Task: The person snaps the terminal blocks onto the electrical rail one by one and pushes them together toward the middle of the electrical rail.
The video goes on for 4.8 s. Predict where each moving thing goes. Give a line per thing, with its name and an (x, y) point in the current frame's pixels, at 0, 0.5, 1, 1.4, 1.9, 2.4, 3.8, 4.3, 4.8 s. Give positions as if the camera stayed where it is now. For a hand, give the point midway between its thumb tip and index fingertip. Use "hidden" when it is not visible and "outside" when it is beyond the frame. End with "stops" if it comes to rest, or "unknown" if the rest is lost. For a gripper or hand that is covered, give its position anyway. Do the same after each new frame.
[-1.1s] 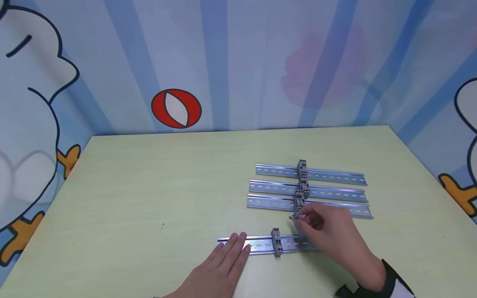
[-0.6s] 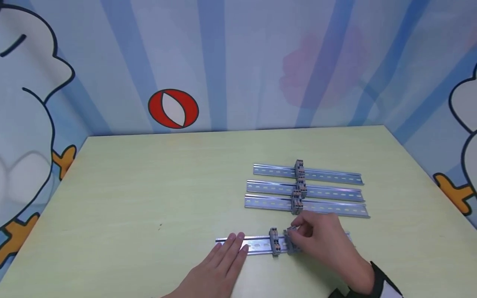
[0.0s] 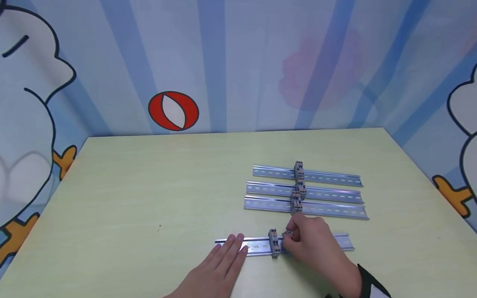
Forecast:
grey terminal block: (288, 242) (287, 242) (288, 244) (287, 244) (284, 244) (281, 244) (278, 244) (297, 232) (299, 221)
slotted metal electrical rail: (283, 245) (283, 245) (283, 245) (283, 245) (283, 245) (283, 245) (285, 246) (304, 236) (305, 223)
right hand: (282, 229) (280, 228) (279, 227) (280, 230) (277, 230) (274, 230) (334, 231) (352, 226) (355, 217)

